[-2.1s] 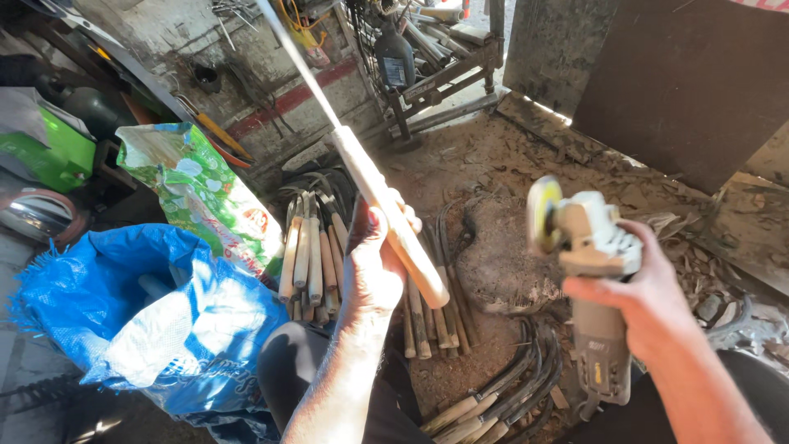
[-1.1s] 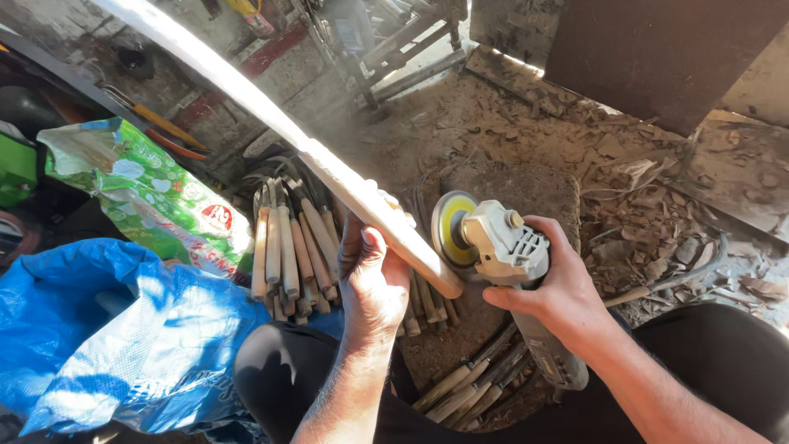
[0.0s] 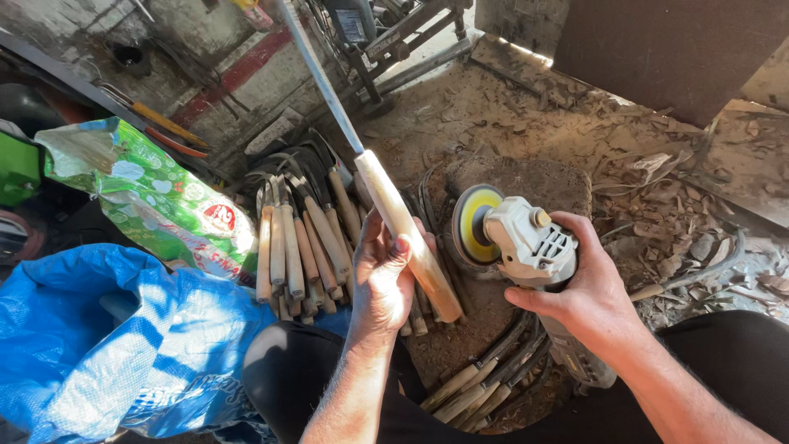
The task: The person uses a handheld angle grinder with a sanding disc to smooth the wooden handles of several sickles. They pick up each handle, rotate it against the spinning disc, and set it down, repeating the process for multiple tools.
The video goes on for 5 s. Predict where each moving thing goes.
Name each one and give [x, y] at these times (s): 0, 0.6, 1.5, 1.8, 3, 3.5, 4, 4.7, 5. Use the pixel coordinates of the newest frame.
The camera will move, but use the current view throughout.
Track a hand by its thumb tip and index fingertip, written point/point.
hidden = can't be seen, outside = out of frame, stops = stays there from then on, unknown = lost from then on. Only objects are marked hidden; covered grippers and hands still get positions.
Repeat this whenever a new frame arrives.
angle grinder with yellow sanding disc: [538, 259] [537, 266] [697, 221] [674, 211] [600, 219] [596, 231] [608, 229] [623, 250] [613, 248]
sickle with wooden handle: [372, 170] [350, 178] [498, 354] [493, 357] [479, 370] stops
sickle with wooden handle: hidden hidden [419, 232] [419, 232] [419, 232] [419, 233] [416, 150] [436, 122] [411, 128]
left hand: [402, 241]/[393, 200] [398, 226]/[380, 204] [486, 369]/[491, 348] [480, 366]/[483, 356] [440, 267]/[425, 242] [431, 247]/[412, 239] [413, 179]/[412, 162] [403, 185]/[407, 153] [386, 183]/[384, 151]
right hand: [509, 294]/[543, 222] [509, 296]/[542, 224] [658, 242]/[682, 206] [630, 241]/[652, 201] [562, 247]/[623, 187] [557, 256]/[615, 198] [568, 260]/[627, 195] [582, 278]/[646, 215] [574, 279]/[635, 220]

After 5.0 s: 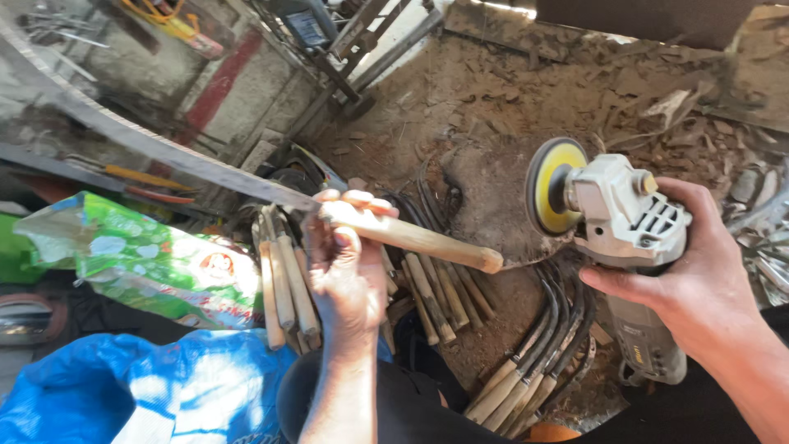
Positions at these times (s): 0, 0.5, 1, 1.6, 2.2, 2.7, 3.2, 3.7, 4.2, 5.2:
angle grinder with yellow sanding disc: [629, 234] [627, 236] [552, 227] [523, 238] [533, 234] [534, 237] [522, 242] [526, 235] [529, 234] [534, 231]
sickle with wooden handle: [323, 211] [322, 210] [396, 220] [430, 218] [438, 230] [440, 228] [432, 221] [434, 223] [433, 223] [450, 225]
left hand: [343, 236]/[334, 196] [325, 232]/[323, 196] [399, 234]/[401, 213] [417, 242]/[414, 216] [417, 255]/[413, 225] [420, 250]/[416, 221] [428, 247]/[406, 223] [425, 251]/[407, 221] [419, 246]/[410, 219] [436, 256]/[424, 225]
right hand: [590, 279]/[649, 195] [593, 282]/[648, 197] [527, 285]/[562, 183] [513, 295]/[528, 192] [513, 291]/[535, 193] [512, 290]/[532, 195] [504, 296]/[523, 204] [506, 288]/[531, 196] [512, 291]/[533, 195] [515, 285]/[541, 194]

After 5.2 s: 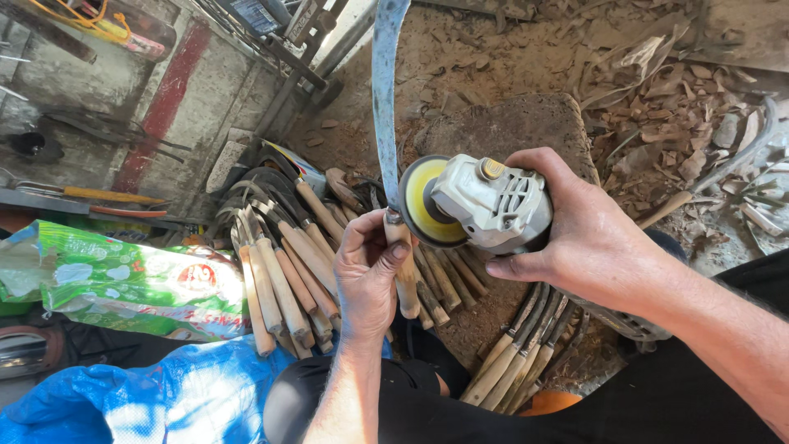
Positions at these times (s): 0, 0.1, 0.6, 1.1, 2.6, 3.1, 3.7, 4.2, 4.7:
angle grinder with yellow sanding disc: [503, 210] [504, 210] [504, 212] [510, 212] [511, 222] [506, 213] [503, 210] [503, 197] [497, 190]
sickle with wooden handle: [394, 216] [397, 216] [396, 225] [402, 224] [422, 235] [428, 235] [428, 226] [424, 217] [423, 214]
left hand: [405, 248]/[389, 215] [405, 247]/[393, 214] [396, 238]/[395, 211] [393, 239]/[402, 214] [398, 257]/[422, 232] [413, 255]/[432, 229] [407, 243]/[429, 219] [423, 248]/[434, 215] [403, 230]/[428, 212]
right hand: [488, 269]/[507, 169] [487, 270]/[509, 167] [488, 269]/[509, 169] [491, 267]/[509, 173] [533, 253]/[513, 164] [521, 241]/[508, 156] [526, 237]/[510, 154] [521, 225]/[512, 144] [519, 220]/[508, 136]

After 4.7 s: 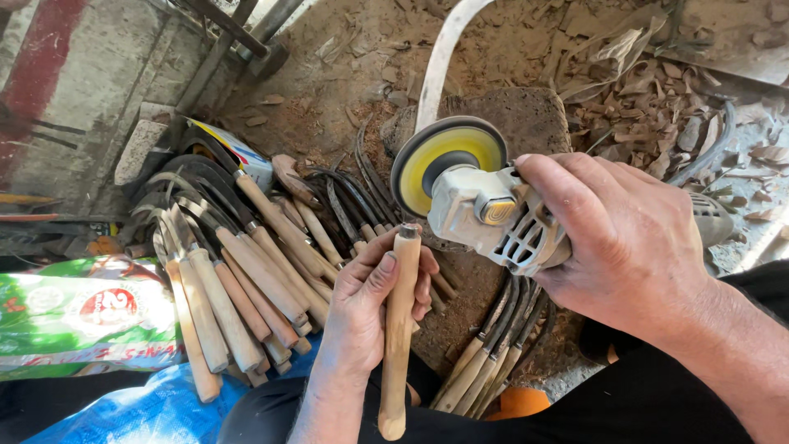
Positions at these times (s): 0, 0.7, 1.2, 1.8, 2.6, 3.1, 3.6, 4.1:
angle grinder with yellow sanding disc: [505, 216] [493, 231] [491, 229] [495, 225] [546, 185] [514, 226] [471, 270] [483, 263]
sickle with wooden handle: [409, 234] [417, 249] [415, 247] [408, 236] [378, 203] [360, 185] [377, 193] [396, 192]
left hand: [388, 256]/[413, 230] [396, 260]/[421, 239] [406, 267]/[417, 238] [391, 260]/[409, 234] [370, 237]/[382, 201] [337, 236]/[349, 190] [348, 245]/[361, 204] [362, 241]/[379, 201]
right hand: [525, 246]/[529, 156] [534, 255]/[506, 169] [529, 255]/[505, 170] [524, 256]/[512, 164] [517, 248]/[573, 134] [512, 294]/[529, 182] [484, 315]/[474, 213] [495, 308]/[491, 205]

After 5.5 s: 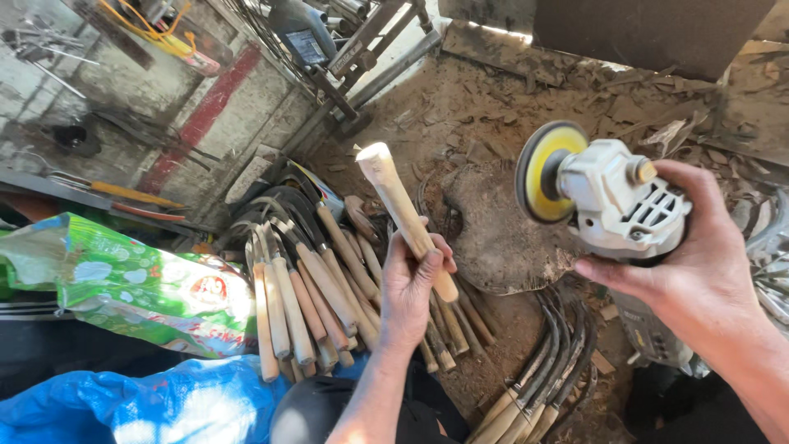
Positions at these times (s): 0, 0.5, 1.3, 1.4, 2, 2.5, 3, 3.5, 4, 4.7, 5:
angle grinder with yellow sanding disc: [626, 222] [608, 225] [520, 273] [510, 271] [498, 280] [498, 278] [501, 287] [500, 278] [497, 285] [492, 280] [492, 281]
sickle with wooden handle: [434, 271] [428, 240] [408, 264] [407, 271] [482, 228] [490, 230] [491, 230] [490, 230] [487, 233] [477, 231] [479, 232]
left hand: [434, 254]/[429, 225] [378, 264]/[367, 231] [452, 263]/[432, 236] [452, 267]/[432, 235] [451, 287]/[433, 251] [453, 282]/[437, 249] [455, 292]/[434, 256] [441, 292]/[439, 267] [440, 293]/[441, 265] [450, 286]/[421, 256] [448, 286]/[429, 260]
right hand: [582, 270]/[637, 173] [567, 282]/[620, 181] [507, 328]/[519, 233] [502, 331]/[513, 236] [490, 335]/[495, 238] [491, 336]/[499, 242] [493, 343]/[499, 241] [499, 337]/[504, 244] [495, 342]/[499, 245] [494, 337]/[496, 242] [486, 334]/[489, 238]

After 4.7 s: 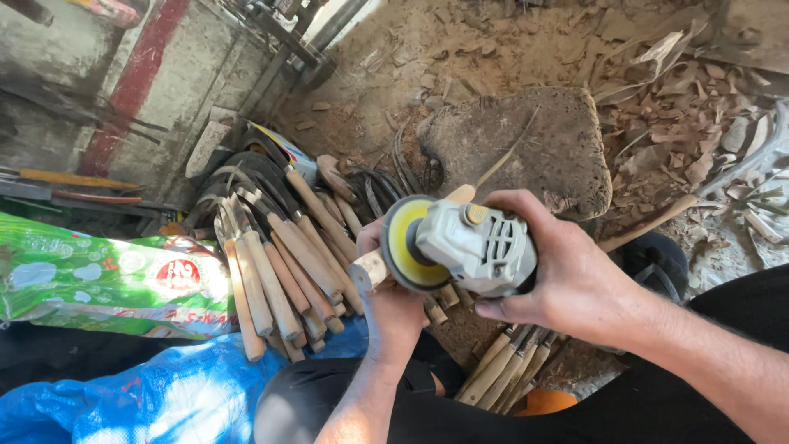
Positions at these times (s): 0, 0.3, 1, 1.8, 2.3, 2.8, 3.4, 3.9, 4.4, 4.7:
angle grinder with yellow sanding disc: [481, 249] [480, 251] [479, 263] [485, 245] [486, 262] [484, 255] [484, 256] [486, 274] [488, 261] [493, 254]
left hand: [435, 257]/[402, 227] [434, 258]/[410, 232] [418, 251]/[404, 227] [426, 253]/[399, 229] [398, 260]/[402, 233] [429, 254]/[398, 232] [425, 253]/[397, 231] [431, 261]/[399, 235] [433, 256]/[400, 234] [427, 253]/[400, 230]
right hand: [484, 312]/[483, 207] [476, 309]/[476, 203] [482, 320]/[479, 213] [486, 306]/[491, 203] [490, 329]/[484, 220] [485, 320]/[486, 212] [488, 318]/[487, 215] [487, 330]/[482, 218] [490, 322]/[492, 215] [491, 314]/[497, 208]

